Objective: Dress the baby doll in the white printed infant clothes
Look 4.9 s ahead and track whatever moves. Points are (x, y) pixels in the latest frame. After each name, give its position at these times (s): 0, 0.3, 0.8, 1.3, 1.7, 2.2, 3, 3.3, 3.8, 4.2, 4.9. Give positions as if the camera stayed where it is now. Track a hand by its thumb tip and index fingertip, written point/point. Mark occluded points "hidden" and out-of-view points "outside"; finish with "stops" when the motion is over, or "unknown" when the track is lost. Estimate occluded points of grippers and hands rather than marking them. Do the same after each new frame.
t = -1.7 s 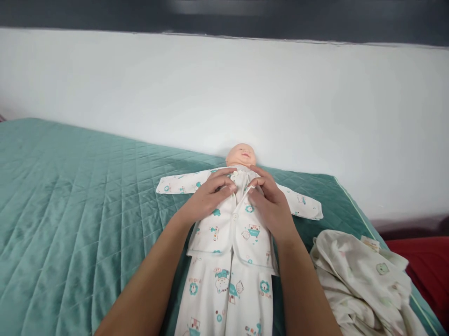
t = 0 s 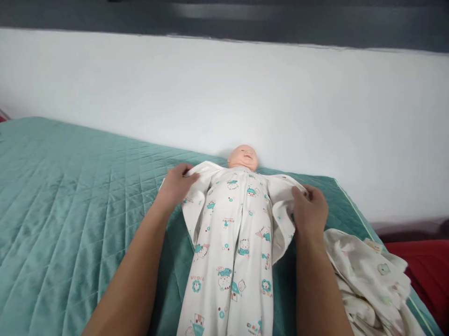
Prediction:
baby doll: (237, 209) (237, 209) (237, 209) (237, 209) (237, 209) (237, 209) (237, 209) (237, 209) (241, 209) (253, 212) (242, 211)
white printed baby shirt: (237, 201) (236, 201) (236, 200) (236, 201) (236, 201) (235, 202) (234, 201) (230, 200) (204, 205) (206, 208) (203, 209)
left hand: (200, 174)/(197, 177) (211, 174)/(211, 168) (191, 171)/(193, 172) (206, 175)/(202, 171) (193, 175)/(195, 172) (193, 176)/(192, 176) (194, 175)/(193, 176) (195, 174)/(194, 175) (192, 175)/(193, 176) (186, 180)/(192, 177) (188, 183)/(192, 174)
right hand: (292, 188)/(294, 184) (269, 188)/(269, 181) (268, 189)/(267, 182) (272, 192)/(267, 182) (288, 194)/(279, 183) (278, 184)/(275, 182) (227, 173)/(225, 171) (201, 181)/(200, 178) (207, 181)/(203, 177) (222, 173)/(216, 171) (216, 173)/(212, 167)

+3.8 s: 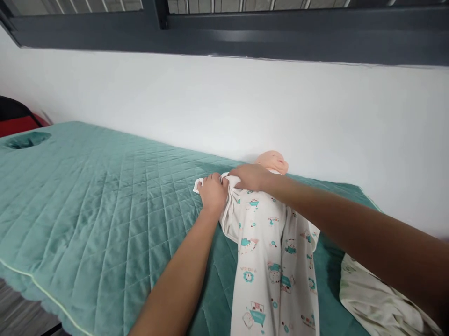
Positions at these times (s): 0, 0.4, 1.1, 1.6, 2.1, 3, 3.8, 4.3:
baby doll: (270, 213) (284, 215) (275, 214) (273, 213) (273, 213) (256, 210) (248, 208) (245, 206)
white printed baby shirt: (233, 207) (235, 213) (235, 212) (285, 210) (333, 230) (334, 234) (324, 230) (316, 227)
left hand: (222, 178)/(221, 180) (217, 183)/(221, 180) (219, 185)/(221, 178) (223, 189)/(222, 178) (311, 201)/(306, 199) (301, 204)/(299, 196) (296, 203)/(297, 196) (291, 187)/(292, 183)
right hand: (237, 185)/(233, 181) (253, 178)/(246, 176) (249, 177)/(243, 171) (308, 199)/(299, 187) (317, 200)/(311, 191) (321, 202)/(315, 190) (321, 202)/(314, 193) (323, 203)/(317, 194)

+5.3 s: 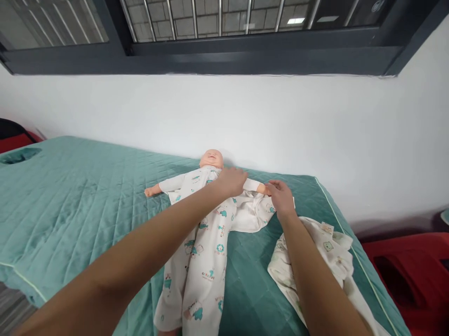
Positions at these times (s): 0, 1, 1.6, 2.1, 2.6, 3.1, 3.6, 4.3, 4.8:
baby doll: (205, 203) (214, 196) stops
white printed baby pants: (199, 250) (201, 229) (200, 225) (199, 229) (200, 243) (198, 253) (194, 260) (196, 261) (195, 252)
left hand: (239, 186)/(242, 180) (206, 173)/(204, 169) (212, 179)/(212, 176) (214, 185)/(216, 189) (205, 195)/(202, 200) (189, 215)/(191, 215) (189, 213)/(192, 212) (185, 219)/(192, 211) (187, 209)/(193, 202)
right hand: (269, 183)/(267, 181) (236, 186)/(236, 187) (234, 187)/(237, 182) (219, 200)/(227, 190) (228, 201)/(231, 204) (233, 207)/(233, 209) (229, 222)/(239, 228) (221, 227)/(234, 239) (222, 232)/(230, 224)

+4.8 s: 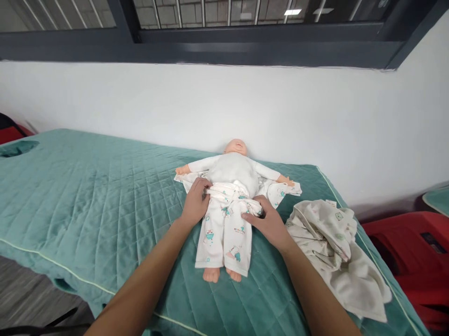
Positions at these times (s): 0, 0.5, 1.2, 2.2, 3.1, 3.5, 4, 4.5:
white printed baby pants: (227, 226) (226, 230) (224, 235) (221, 244) (170, 283) hidden (47, 249) (163, 242)
left hand: (205, 194)/(212, 188) (202, 215)/(206, 217) (200, 224)/(205, 224) (203, 276)/(212, 240) (90, 163)/(96, 158) unknown
right hand: (243, 212)/(248, 206) (246, 208)/(249, 207) (237, 238)/(240, 233) (218, 295)/(228, 272) unknown

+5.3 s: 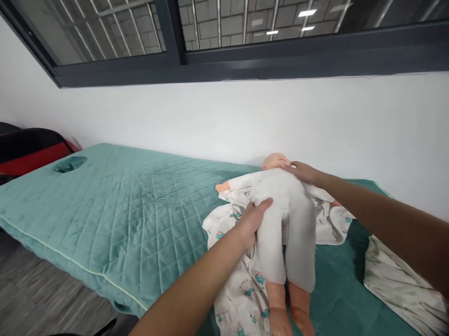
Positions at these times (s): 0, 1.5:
baby doll: (282, 198) (169, 186)
white printed baby shirt: (323, 220) (280, 212)
left hand: (273, 197)/(267, 198) (231, 287)/(253, 292)
right hand: (280, 164)/(283, 166) (276, 193)/(279, 193)

